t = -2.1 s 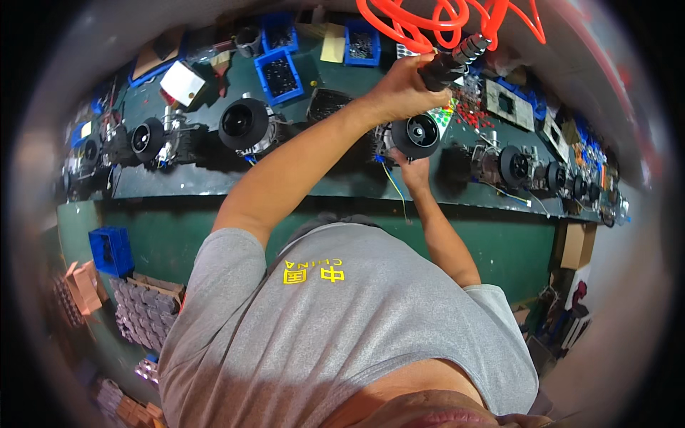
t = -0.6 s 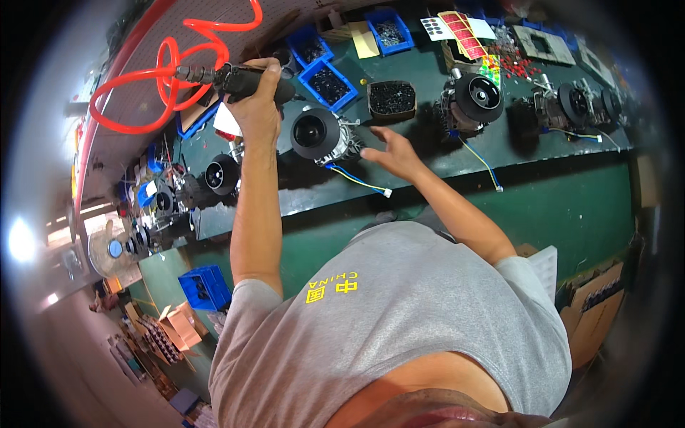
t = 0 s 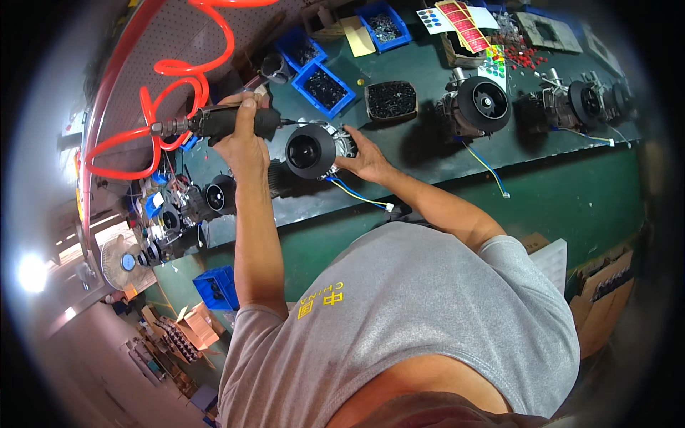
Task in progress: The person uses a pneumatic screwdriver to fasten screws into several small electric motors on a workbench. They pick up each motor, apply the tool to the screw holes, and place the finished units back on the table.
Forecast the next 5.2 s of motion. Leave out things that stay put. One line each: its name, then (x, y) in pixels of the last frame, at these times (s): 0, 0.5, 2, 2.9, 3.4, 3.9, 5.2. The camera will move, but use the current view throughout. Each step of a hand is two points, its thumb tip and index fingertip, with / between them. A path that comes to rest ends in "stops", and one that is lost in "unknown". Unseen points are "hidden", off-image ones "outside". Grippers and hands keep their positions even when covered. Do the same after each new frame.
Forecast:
black pneumatic screwdriver with red hose: (230, 122) (245, 120) (215, 130) (231, 187) (255, 170) (263, 175) (276, 193)
metal motor with black impeller: (319, 151) (319, 151) (321, 149) (322, 147) (329, 147) stops
left hand: (251, 100)/(245, 96) (277, 101)/(266, 91) (251, 129)/(245, 119) (265, 179)/(260, 174) (295, 177)/(290, 174) (303, 180)/(294, 176) (320, 175)/(299, 162)
right hand: (335, 163)/(349, 127) (333, 164)/(344, 126) (338, 157)/(365, 122) (337, 157)/(366, 123) (340, 156)/(366, 123) (338, 158)/(364, 124) (334, 162)/(361, 128)

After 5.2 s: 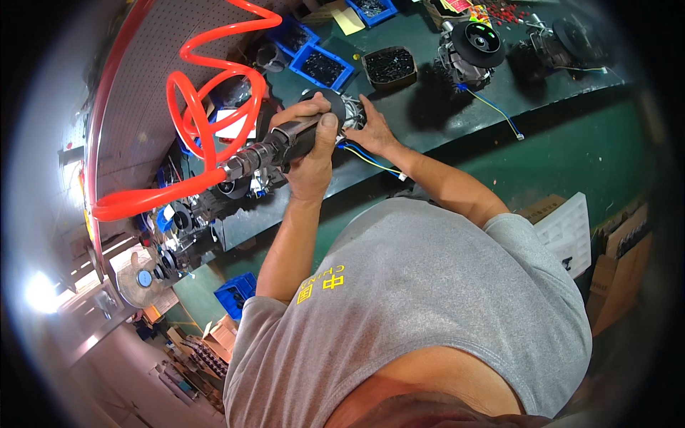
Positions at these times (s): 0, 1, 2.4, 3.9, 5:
black pneumatic screwdriver with red hose: (289, 141) (293, 113) (222, 115) (249, 80) (227, 94)
metal motor with black impeller: (340, 110) (347, 115) (345, 107) (355, 104) (350, 102)
left hand: (333, 117)/(309, 106) (342, 100)/(327, 92) (274, 115)/(263, 103) (274, 93)/(268, 87) (259, 91)/(254, 84)
right hand: (342, 132)/(364, 97) (342, 133)/(361, 99) (344, 124)/(361, 86) (354, 122)/(350, 106) (352, 124)/(358, 92)

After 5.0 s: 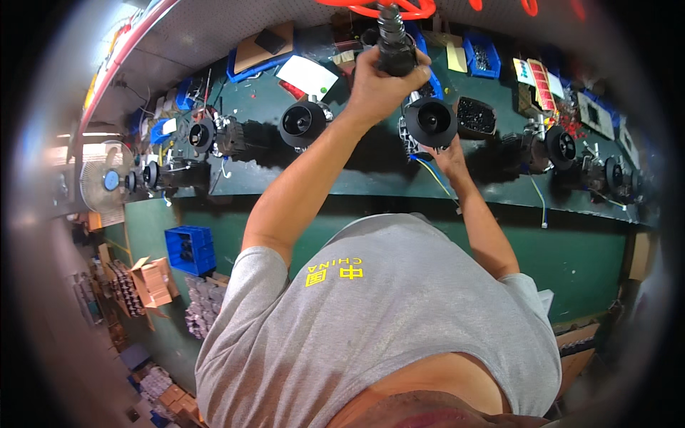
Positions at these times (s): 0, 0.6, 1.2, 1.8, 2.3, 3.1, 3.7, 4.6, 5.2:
black pneumatic screwdriver with red hose: (395, 48) (271, 56) (259, 69) (257, 68) (274, 70) (282, 68) (296, 58) (217, 136) (227, 138)
left hand: (428, 71)/(426, 61) (307, 59)/(304, 53) (286, 60)/(284, 57) (287, 63)/(284, 56) (310, 74)/(309, 62) (317, 72)/(312, 70) (315, 71)/(316, 65) (244, 125)/(242, 123) (255, 132)/(251, 123)
right hand: (427, 144)/(442, 121) (439, 192)/(438, 191) (321, 150)/(347, 126) (315, 146)/(339, 121) (315, 149)/(340, 122) (320, 148)/(341, 119) (323, 145)/(335, 122) stops

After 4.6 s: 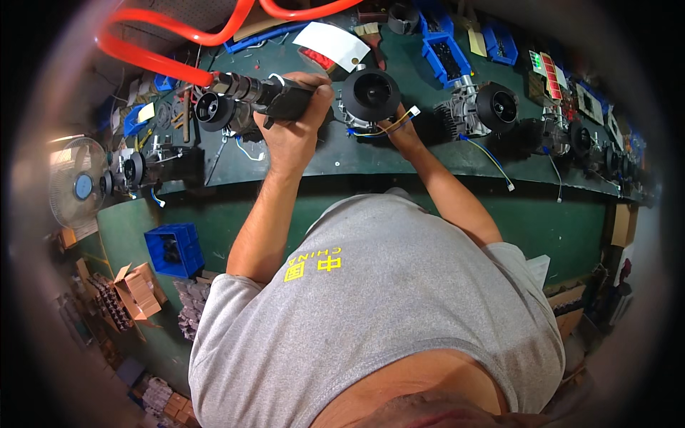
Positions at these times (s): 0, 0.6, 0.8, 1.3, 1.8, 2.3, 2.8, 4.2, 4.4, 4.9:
black pneumatic screwdriver with red hose: (280, 97) (298, 101) (303, 96) (317, 112) (317, 107) (318, 102) (349, 101) (378, 102) (380, 101) (385, 94)
metal motor with black impeller: (368, 100) (370, 99) (371, 98) (372, 98) (374, 100) (375, 101) (387, 100) (385, 94) (384, 90) hidden
left hand: (328, 85)/(324, 83) (342, 97)/(336, 84) (350, 98)/(343, 84) (360, 105)/(348, 95) (362, 100)/(350, 92) (367, 97)/(358, 91) (410, 103)/(396, 82) (420, 112)/(414, 94) (421, 110)/(413, 94) (422, 103)/(419, 98)
right hand: (372, 116)/(378, 97) (371, 117)/(379, 94) (369, 119)/(380, 95) (369, 122)/(379, 96) (370, 122)/(379, 93) (366, 119)/(376, 89) (358, 129)/(381, 89) (354, 126)/(378, 97) (355, 124)/(376, 97) (366, 119)/(372, 97)

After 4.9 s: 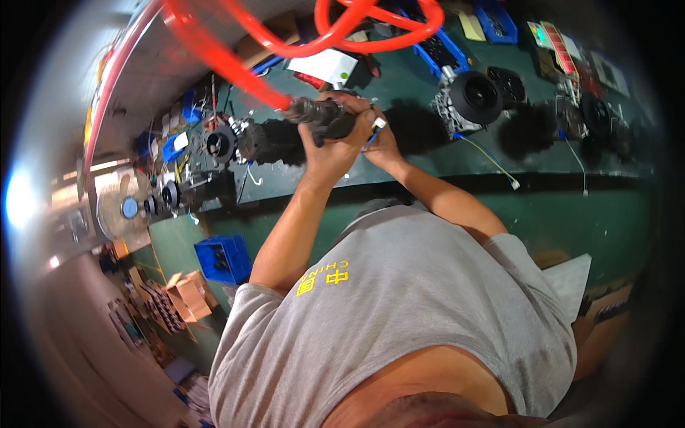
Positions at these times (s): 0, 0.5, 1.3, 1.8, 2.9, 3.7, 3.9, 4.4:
black pneumatic screwdriver with red hose: (326, 118) (286, 95) (237, 88) (239, 86) (302, 50) (275, 145) (272, 206) (267, 273)
left hand: (368, 116)/(362, 112) (324, 120)/(320, 112) (259, 84)/(258, 81) (260, 81)/(261, 79) (319, 75)/(309, 66) (288, 160)/(272, 151) (286, 216)/(272, 211) (278, 279)/(270, 276)
right hand: (351, 134)/(361, 110) (358, 139)/(370, 110) (365, 135)/(373, 120) (370, 134)/(377, 117) (369, 128)/(372, 113) (358, 126)/(365, 103) (374, 119)/(386, 96) (403, 161)/(407, 152)

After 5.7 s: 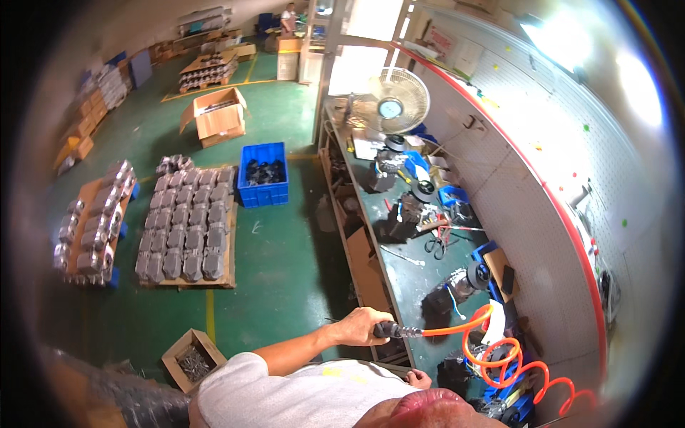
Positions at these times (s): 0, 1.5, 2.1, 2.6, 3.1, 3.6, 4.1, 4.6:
black pneumatic screwdriver with red hose: (390, 330) (399, 331) (425, 327) (486, 262) (493, 258) (492, 217) (508, 226) (511, 238)
left hand: (387, 339)/(390, 328) (394, 343)/(400, 330) (413, 342)/(421, 336) (488, 278)/(488, 271) (497, 269)/(496, 259) (499, 229)/(497, 224) (515, 236)/(515, 232) (516, 247)/(515, 244)
right hand: (411, 373)/(412, 371) (438, 313)/(420, 329) (463, 310)/(447, 331) (486, 316)/(481, 313) (464, 315)/(466, 315) (458, 302)/(470, 306) (448, 293)/(470, 297) (447, 292)/(467, 295)

